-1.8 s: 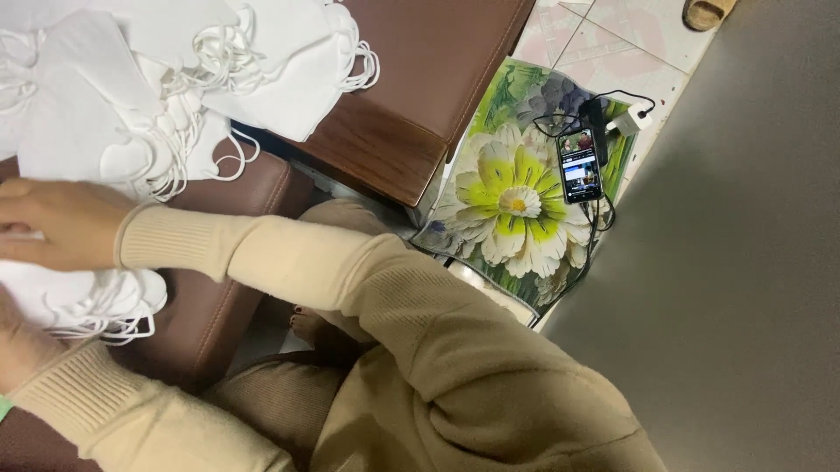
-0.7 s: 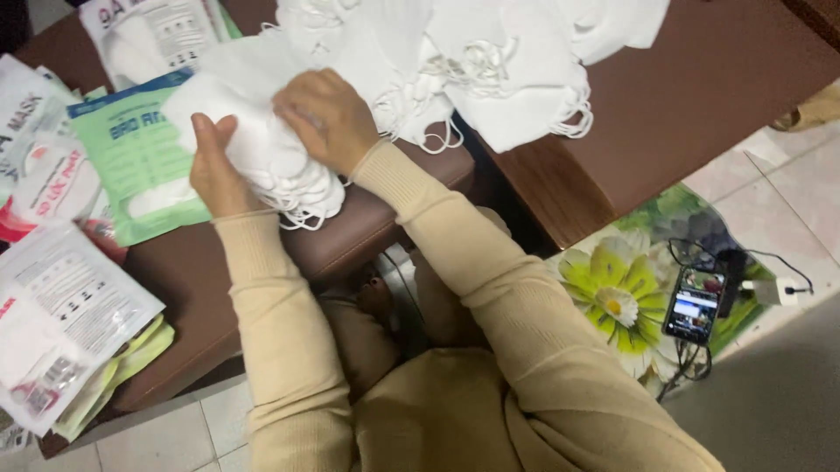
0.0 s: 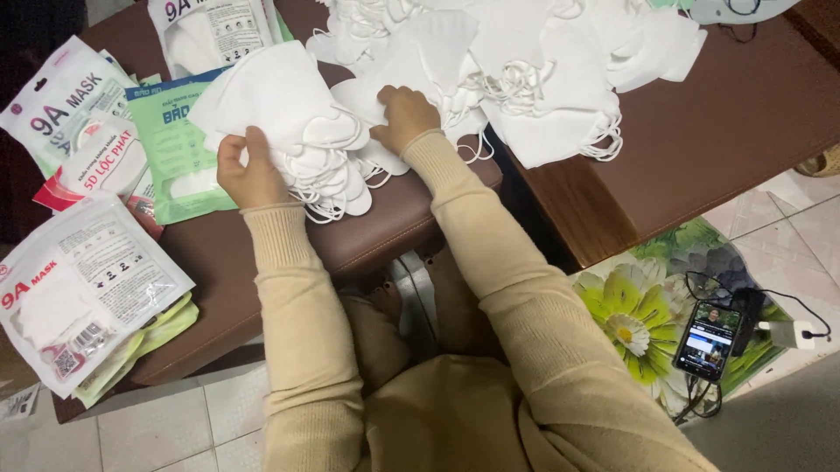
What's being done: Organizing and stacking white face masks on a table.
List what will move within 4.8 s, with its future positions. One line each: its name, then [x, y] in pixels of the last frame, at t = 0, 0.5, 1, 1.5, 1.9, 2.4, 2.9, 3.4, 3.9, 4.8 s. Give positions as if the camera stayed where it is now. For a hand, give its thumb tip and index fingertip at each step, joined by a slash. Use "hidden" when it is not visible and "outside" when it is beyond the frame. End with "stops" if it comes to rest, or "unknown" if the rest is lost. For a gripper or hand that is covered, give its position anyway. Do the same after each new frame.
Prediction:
stack of white face masks: [282, 118] [280, 123] [284, 125] [302, 133] [279, 118] [226, 125] [217, 128] [247, 138] [245, 132] [273, 136]
white face mask: [400, 85] [400, 77] [412, 53] [310, 103] hidden hidden hidden hidden hidden hidden
white face mask: hidden hidden hidden hidden hidden [310, 138] [345, 132] [296, 100] hidden hidden
left hand: [251, 132]/[251, 147] [264, 140]/[203, 109] [270, 143]/[270, 126] [289, 125]/[290, 127] [251, 112]/[246, 122] [198, 137]/[200, 151] [192, 146]/[193, 163] [228, 138]/[239, 151] [218, 142]/[206, 141] [255, 132]/[244, 131]
right hand: [378, 132]/[382, 103] [390, 119]/[396, 99] [398, 82]/[396, 67] [321, 128]/[312, 120] [312, 161]/[305, 158] [326, 138]/[329, 142] [345, 135]/[350, 124] [334, 100]/[339, 77] [334, 132]/[351, 104] [321, 108]/[329, 94]

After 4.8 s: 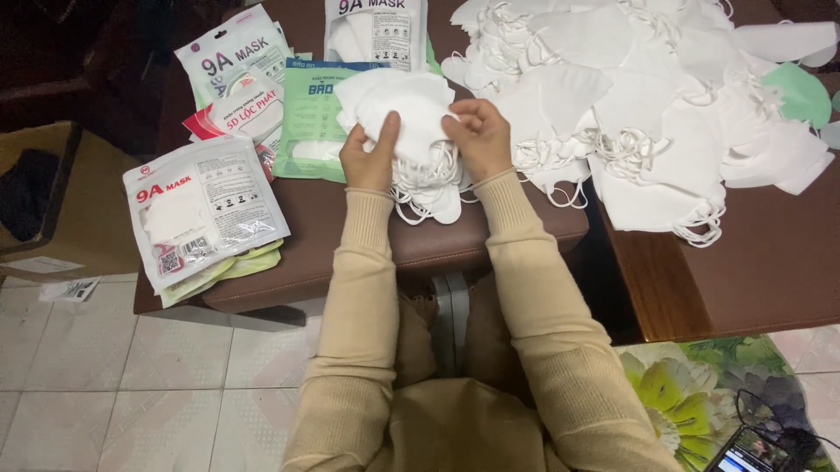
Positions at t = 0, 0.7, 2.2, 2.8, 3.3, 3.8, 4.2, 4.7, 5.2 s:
stack of white face masks: [400, 125] [360, 112] [353, 113] [357, 112] [354, 111] [399, 130] [399, 131] [411, 131] [348, 108]
white face mask: hidden hidden [456, 125] [470, 135] [492, 75] [434, 111] [439, 112] [425, 122] hidden
left hand: [390, 117]/[378, 114] [345, 112]/[330, 111] [330, 112]/[320, 115] [342, 110]/[332, 111] [348, 117]/[343, 113] [395, 113]/[393, 117] [394, 117]/[390, 117] [391, 114]/[388, 118] [304, 111]/[324, 102]
right hand: [449, 113]/[459, 102] [464, 133]/[468, 130] [442, 147]/[457, 128] [478, 133]/[504, 96] [533, 86]/[538, 76] [475, 97]/[480, 93] [484, 98]/[493, 89] [462, 109]/[472, 99] [431, 155]/[454, 116]

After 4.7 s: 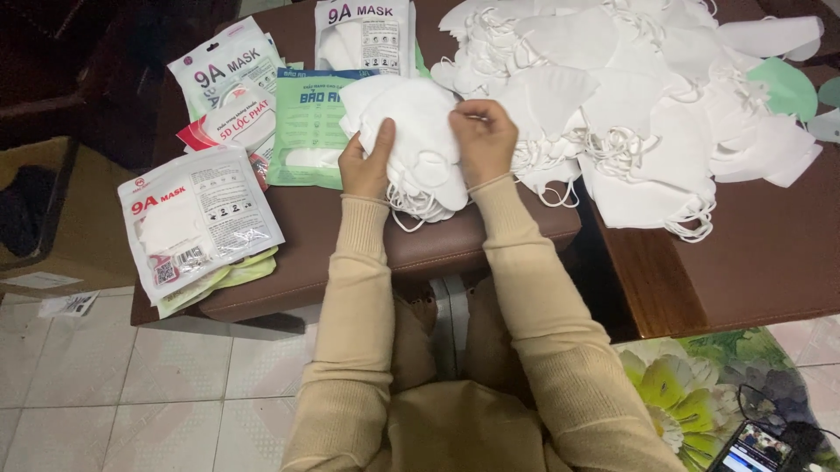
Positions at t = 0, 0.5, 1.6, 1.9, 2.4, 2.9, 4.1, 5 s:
stack of white face masks: [404, 138] [342, 117] [381, 130] [399, 143] [408, 149] [410, 148] [403, 149] [386, 138]
white face mask: hidden [438, 143] [497, 89] [422, 127] hidden hidden hidden hidden
white face mask: hidden hidden hidden hidden [504, 117] [504, 110] [426, 127] hidden
left hand: [384, 121]/[381, 126] [299, 120]/[318, 112] [366, 128]/[363, 122] [372, 122]/[373, 124] [397, 135]/[384, 132] [400, 132]/[381, 126] [385, 133]/[387, 129] [359, 134]/[328, 107]
right hand: [453, 115]/[463, 105] [425, 161]/[447, 122] [532, 84]/[536, 75] [462, 104]/[466, 97] [502, 124]/[528, 97] [521, 108]/[531, 103] [459, 122]/[469, 99] [472, 113]/[487, 91]

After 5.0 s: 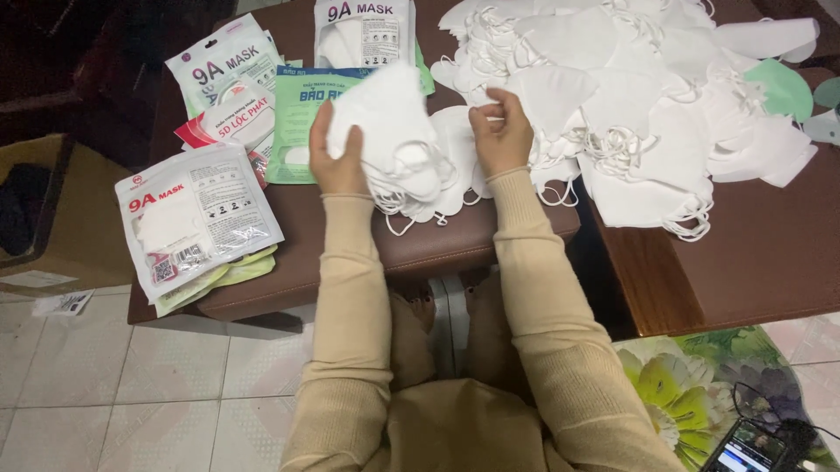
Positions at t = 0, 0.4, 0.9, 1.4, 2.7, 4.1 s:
stack of white face masks: [385, 138] [360, 119] [359, 132] [392, 147] [391, 143] [392, 138]
white face mask: [457, 142] [439, 138] [463, 89] [403, 128] hidden hidden
left hand: [357, 134]/[327, 106] [326, 130]/[319, 120] [332, 127]/[329, 117] [361, 125]/[358, 128] [360, 128]/[351, 126] [362, 128]/[362, 128]
right hand: [470, 114]/[485, 92] [431, 160]/[450, 127] [504, 96]/[506, 90] [437, 126]/[438, 115] [441, 139]/[441, 127] [471, 120]/[488, 118]

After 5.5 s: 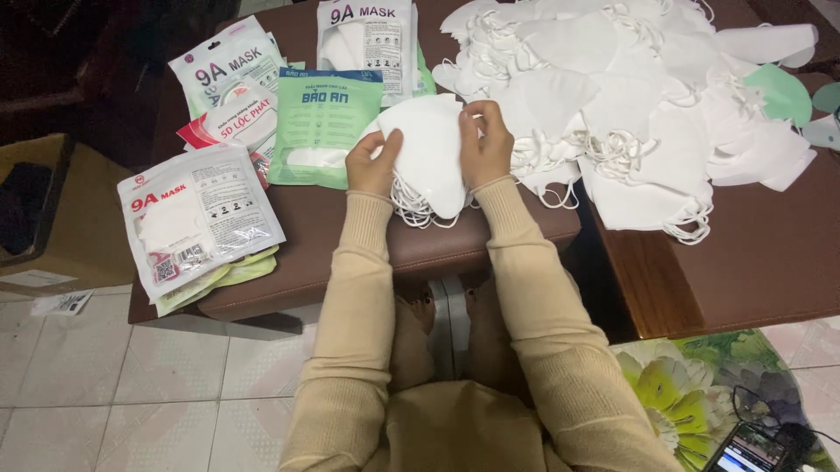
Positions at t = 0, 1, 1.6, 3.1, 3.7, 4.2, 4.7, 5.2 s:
stack of white face masks: [417, 155] [396, 127] [438, 149] [433, 124] [374, 121] [368, 125] [408, 133] [394, 132]
white face mask: [538, 100] [510, 93] [529, 84] [440, 112] hidden hidden hidden hidden
white face mask: hidden hidden hidden hidden [450, 139] [460, 101] [415, 121] hidden
left hand: [391, 129]/[388, 134] [356, 123]/[354, 128] [408, 132]/[404, 134] [417, 121]/[411, 117] [350, 131]/[350, 114] [351, 130]/[349, 116] [378, 122]/[387, 122] [364, 123]/[380, 121]
right hand: [472, 113]/[470, 109] [512, 110]/[534, 103] [565, 91]/[561, 84] [490, 115]/[483, 108] [451, 161]/[457, 152] [486, 119]/[490, 115] [446, 134]/[454, 125] [484, 116]/[492, 99]

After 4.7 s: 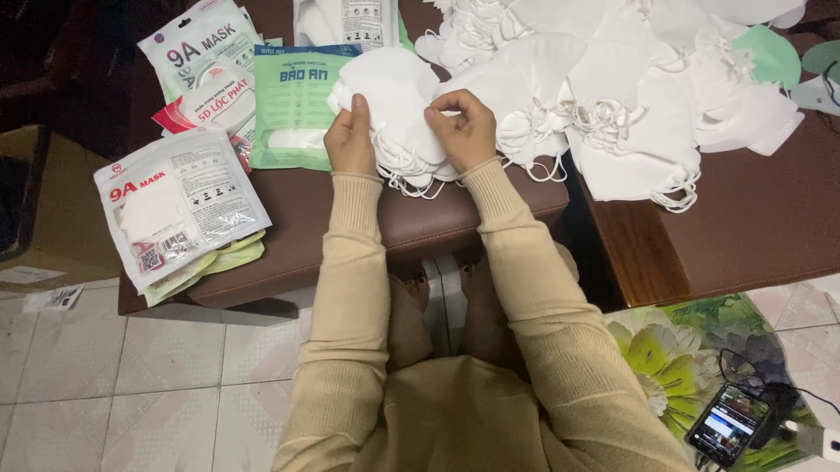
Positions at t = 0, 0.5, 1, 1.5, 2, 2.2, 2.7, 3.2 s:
stack of white face masks: [387, 111] [371, 110] [390, 117] [335, 104] [329, 105] [366, 108] [333, 103] [321, 104]
white face mask: hidden [436, 67] [391, 101] hidden hidden hidden hidden hidden
white face mask: hidden hidden hidden [423, 120] [439, 70] [406, 85] hidden hidden
white face mask: hidden hidden hidden hidden [419, 132] [419, 129] [419, 121] [441, 74]
left hand: [354, 101]/[364, 101] [340, 101]/[357, 99] [346, 101]/[359, 94] [288, 101]/[290, 103] [292, 95]/[291, 106] [331, 92]/[334, 94] [303, 103]/[294, 102] [295, 104]/[283, 102]
right hand: [426, 110]/[434, 101] [465, 89]/[472, 71] [427, 114]/[432, 96] [423, 147]/[428, 126] [454, 96]/[459, 92] [432, 105]/[436, 101] [414, 148]/[417, 116] [452, 99]/[454, 85]

